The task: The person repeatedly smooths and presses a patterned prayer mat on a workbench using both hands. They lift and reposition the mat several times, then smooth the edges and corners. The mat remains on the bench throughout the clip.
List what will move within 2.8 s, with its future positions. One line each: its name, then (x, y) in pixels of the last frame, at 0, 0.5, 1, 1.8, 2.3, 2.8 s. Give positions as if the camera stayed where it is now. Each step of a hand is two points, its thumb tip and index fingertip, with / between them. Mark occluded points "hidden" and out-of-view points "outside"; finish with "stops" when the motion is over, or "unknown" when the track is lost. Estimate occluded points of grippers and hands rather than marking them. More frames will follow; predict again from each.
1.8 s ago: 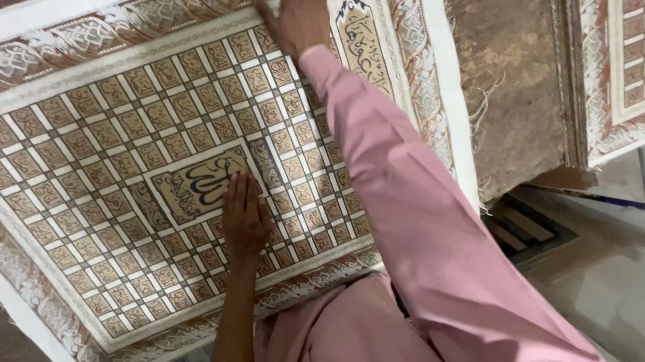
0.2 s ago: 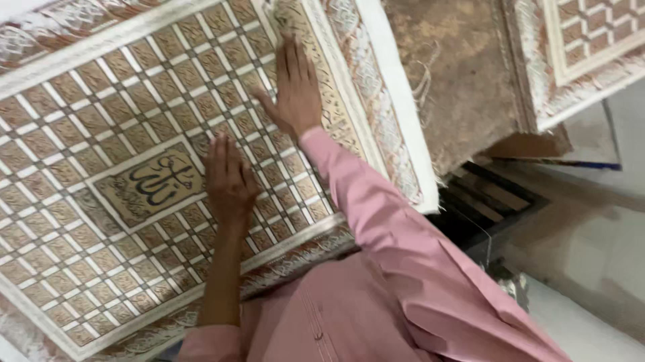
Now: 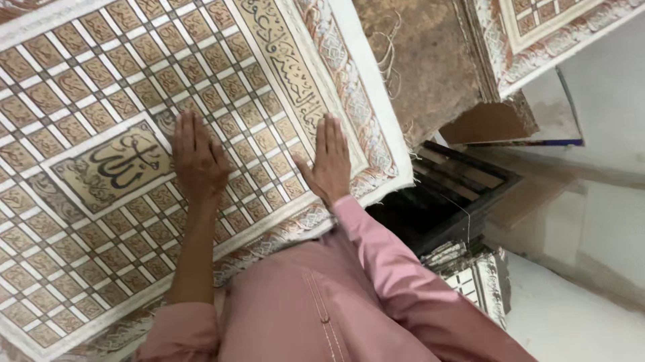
left hand: (211, 138)/(195, 113) (214, 138)/(195, 115) (214, 153)/(198, 132) (222, 132)/(200, 108) (250, 134)/(232, 112) (246, 133)/(229, 112)
right hand: (293, 156)/(324, 120) (278, 177)/(294, 137) outside (349, 203)/(381, 177) outside (249, 19)/outside

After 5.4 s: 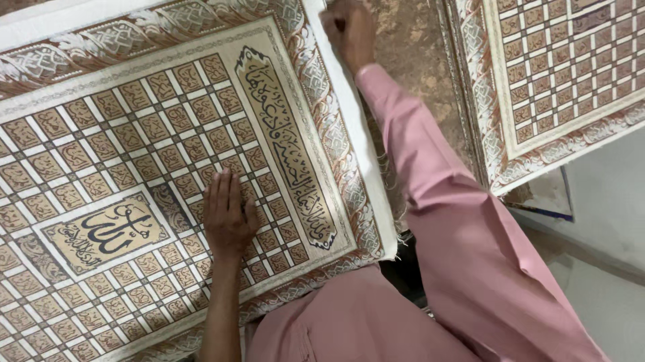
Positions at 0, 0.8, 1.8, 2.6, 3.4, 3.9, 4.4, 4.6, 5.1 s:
patterned prayer mat with gold calligraphy: (105, 232) (108, 230) (116, 213) (154, 203) (137, 219) (120, 227) (123, 226) (126, 224) (137, 217)
left hand: (247, 197)/(234, 176) (242, 185)/(229, 162) (247, 199)/(229, 174) outside outside outside outside outside outside

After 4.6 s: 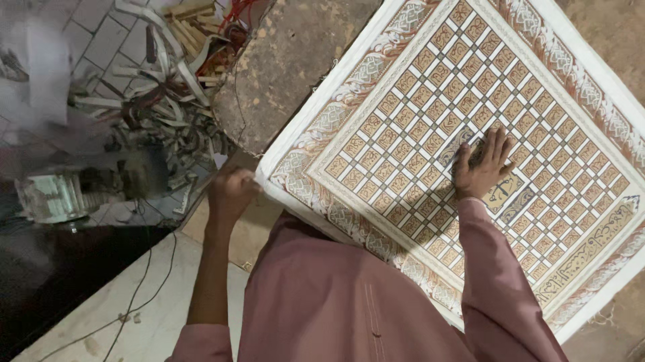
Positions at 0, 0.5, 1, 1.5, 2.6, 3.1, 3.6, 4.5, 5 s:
patterned prayer mat with gold calligraphy: (490, 181) (488, 182) (493, 180) (478, 192) (420, 183) (453, 183) (452, 187) (442, 177) (420, 162)
left hand: (255, 180)/(252, 175) (373, 53)/(396, 32) outside outside (455, 52)/(451, 14) (458, 52)/(458, 12) (361, 30)/(362, 5) (370, 31)/(363, 0) (363, 14)/outside
right hand: (465, 144)/(490, 128) (450, 132)/(481, 119) outside (472, 40)/(507, 27) unknown

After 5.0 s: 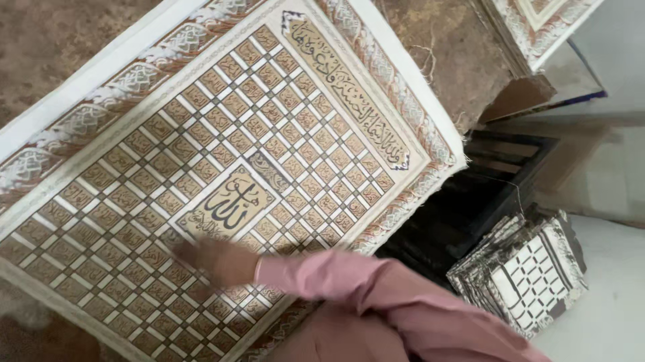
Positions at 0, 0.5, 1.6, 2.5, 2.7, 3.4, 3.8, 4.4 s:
patterned prayer mat with gold calligraphy: (227, 208) (220, 214) (229, 193) (218, 194) (219, 194) (217, 197) stops
left hand: (31, 297)/outside (60, 253)/(32, 248) outside (235, 305)/(208, 295) (235, 304)/(208, 296) (232, 310)/(206, 302) stops
right hand: (199, 292)/(172, 251) (376, 109)/(394, 68) (245, 306)/(238, 268) (296, 272)/(289, 238) (314, 253)/(312, 216) (321, 247)/(321, 213) (368, 195)/(381, 164) (356, 195)/(367, 166)

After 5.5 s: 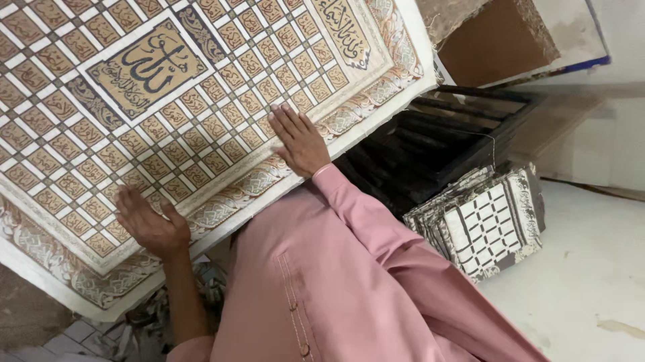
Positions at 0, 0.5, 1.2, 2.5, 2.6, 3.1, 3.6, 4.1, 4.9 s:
left hand: (160, 198)/(129, 185) (162, 196)/(132, 185) (153, 204)/(122, 192) (148, 205)/(117, 195) stops
right hand: (274, 141)/(276, 106) (325, 83)/(343, 52) (372, 49)/(393, 17) (418, 45)/(423, 52) (419, 45)/(426, 52) (312, 101)/(326, 64) (351, 102)/(362, 69) (395, 39)/(418, 30) (409, 23)/(422, 26)

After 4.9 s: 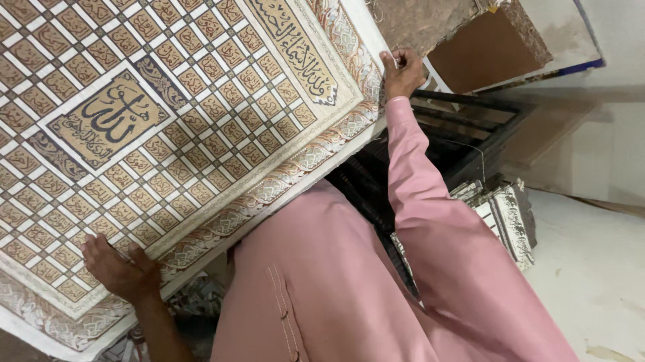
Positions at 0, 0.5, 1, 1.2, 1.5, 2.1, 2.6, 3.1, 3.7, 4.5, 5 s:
patterned prayer mat with gold calligraphy: (105, 118) (105, 118) (122, 106) (124, 102) (115, 103) (117, 110) (137, 108) (130, 110) (91, 129) (91, 129) (98, 124)
left hand: (128, 241)/(99, 233) (127, 244)/(98, 236) (142, 235)/(113, 226) (144, 246)/(107, 247) (78, 283)/(39, 292) outside unknown
right hand: (385, 46)/(398, 49) (322, 103)/(339, 65) (368, 70)/(385, 37) (325, 90)/(328, 56) (163, 182)/(140, 148) (108, 200)/(99, 163) (127, 206)/(116, 173) (123, 209)/(113, 174) (116, 198)/(102, 160) (113, 193)/(99, 155) (111, 191)/(98, 153)

